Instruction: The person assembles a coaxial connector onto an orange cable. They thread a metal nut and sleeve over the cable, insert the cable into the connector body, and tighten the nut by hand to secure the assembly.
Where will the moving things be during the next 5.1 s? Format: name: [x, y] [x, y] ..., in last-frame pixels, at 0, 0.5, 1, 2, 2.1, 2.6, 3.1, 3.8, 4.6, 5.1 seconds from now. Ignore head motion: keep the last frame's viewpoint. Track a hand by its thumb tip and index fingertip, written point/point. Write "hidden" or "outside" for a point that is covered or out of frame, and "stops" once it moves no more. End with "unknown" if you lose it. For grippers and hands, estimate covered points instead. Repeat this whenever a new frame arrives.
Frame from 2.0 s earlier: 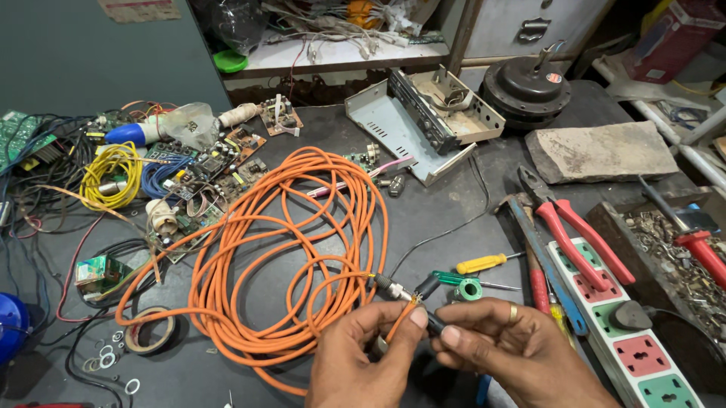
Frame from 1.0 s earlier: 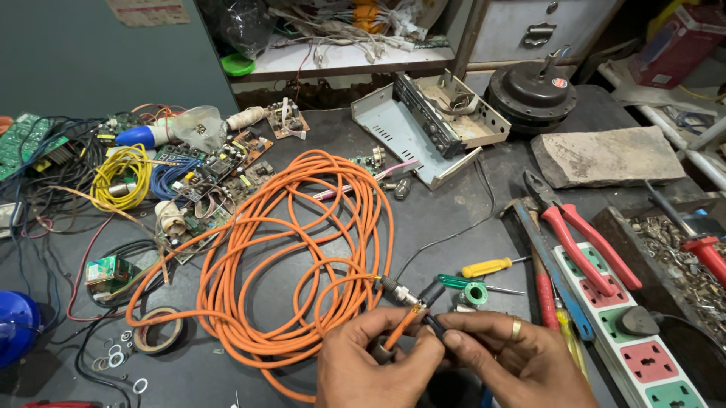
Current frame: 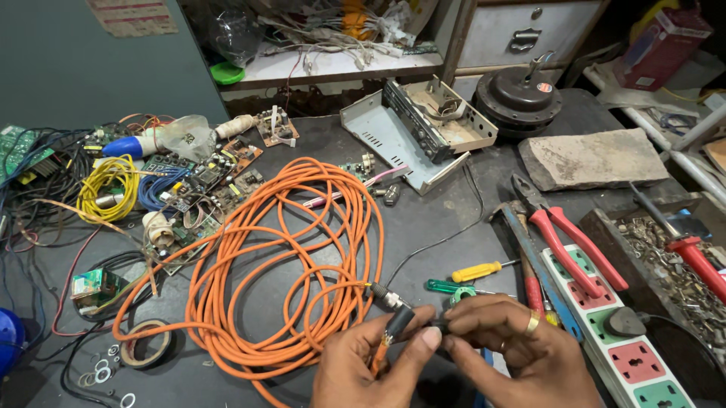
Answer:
black cylindrical connector body: [399, 321] [384, 317] [386, 313] [404, 300] [411, 302] [421, 315] [434, 309] [430, 305] [446, 314] [448, 312]
small black plastic sleeve: [439, 325] [437, 327] [441, 329] [417, 333] [419, 333] hidden hidden hidden [426, 322] hidden
left hand: [427, 338]/[426, 314] [422, 333]/[426, 317] [426, 336]/[425, 330] [402, 328]/[403, 307] [408, 330]/[400, 309] [405, 337]/[403, 308] [416, 328]/[410, 309] [413, 326]/[412, 313] [428, 331]/[412, 312] [430, 330]/[421, 316]
right hand: [457, 348]/[456, 324] [452, 351]/[451, 332] [455, 353]/[452, 337] [436, 344]/[430, 324] [434, 345]/[426, 323] [434, 354]/[431, 320] [436, 355]/[440, 321] [436, 350]/[435, 323] [443, 353]/[446, 317] [441, 350]/[467, 292]

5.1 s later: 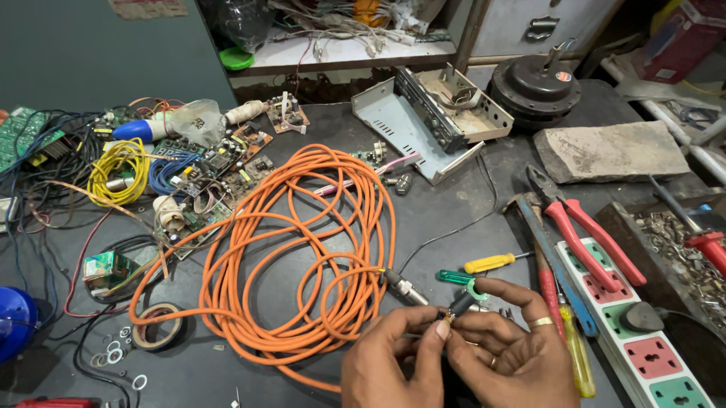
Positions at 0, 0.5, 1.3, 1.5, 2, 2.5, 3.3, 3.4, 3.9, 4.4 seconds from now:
left hand: [444, 321]/[435, 308] [440, 326]/[437, 307] [439, 330]/[427, 318] [440, 326]/[423, 322] [438, 322]/[429, 316] [436, 321]/[428, 309] [428, 316]/[429, 316] [427, 316]/[426, 316] [426, 320]/[428, 303] [429, 324]/[425, 307]
right hand: [453, 342]/[480, 285] [456, 345]/[481, 293] [453, 351]/[469, 297] [452, 350]/[470, 293] [458, 339]/[476, 281] [462, 330]/[459, 289] [462, 320]/[460, 299] [464, 319]/[458, 296] [467, 322]/[457, 301] [460, 331]/[452, 308]

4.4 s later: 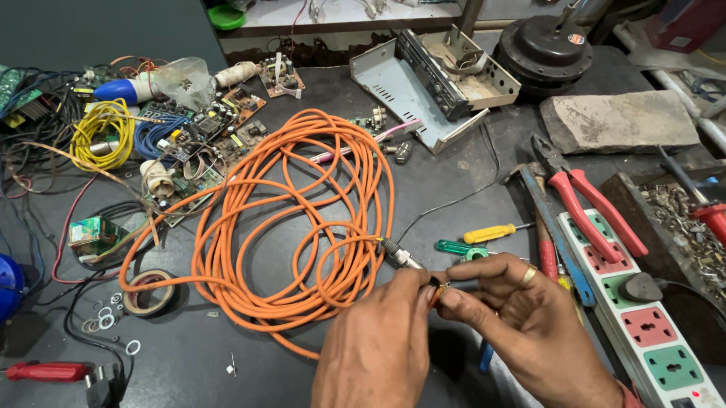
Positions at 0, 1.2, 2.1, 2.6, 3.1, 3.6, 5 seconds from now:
small black plastic sleeve: [434, 281] [447, 259] hidden hidden hidden hidden hidden
left hand: [427, 294]/[423, 276] [430, 275]/[428, 259] [426, 298]/[422, 283] [424, 300]/[420, 288] [422, 309]/[411, 271] [423, 305]/[411, 274] [433, 307]/[421, 288]
right hand: [459, 301]/[451, 278] [466, 289]/[465, 254] [450, 298]/[450, 272] [441, 302]/[444, 277] [440, 305]/[444, 284] [441, 301]/[445, 282] [456, 293]/[441, 266]

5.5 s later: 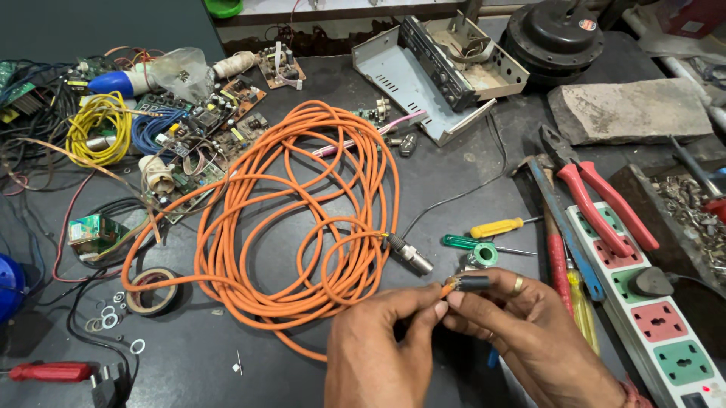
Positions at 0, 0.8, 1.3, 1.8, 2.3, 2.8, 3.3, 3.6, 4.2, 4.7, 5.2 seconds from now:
black cylindrical connector body: [474, 282] [472, 268] [474, 266] [484, 273] [477, 271] [477, 276] [473, 286] [473, 289] [476, 285] [479, 289] [472, 291]
left hand: [439, 307]/[434, 284] [436, 295]/[435, 280] [446, 299]/[441, 279] [454, 314]/[450, 274] [449, 309]/[449, 279] [443, 306]/[453, 282] [445, 312]/[445, 287] [445, 318]/[445, 290] [455, 316]/[442, 288] [450, 320]/[450, 294] [449, 323]/[448, 293]
right hand: [465, 300]/[454, 291] [465, 300]/[458, 288] [469, 302]/[462, 289] [475, 302]/[467, 290] [472, 303]/[466, 297] [471, 298]/[462, 291] [466, 309]/[459, 293] [469, 312]/[461, 295] [473, 306]/[467, 300] [473, 308]/[464, 297] [466, 310]/[453, 301]

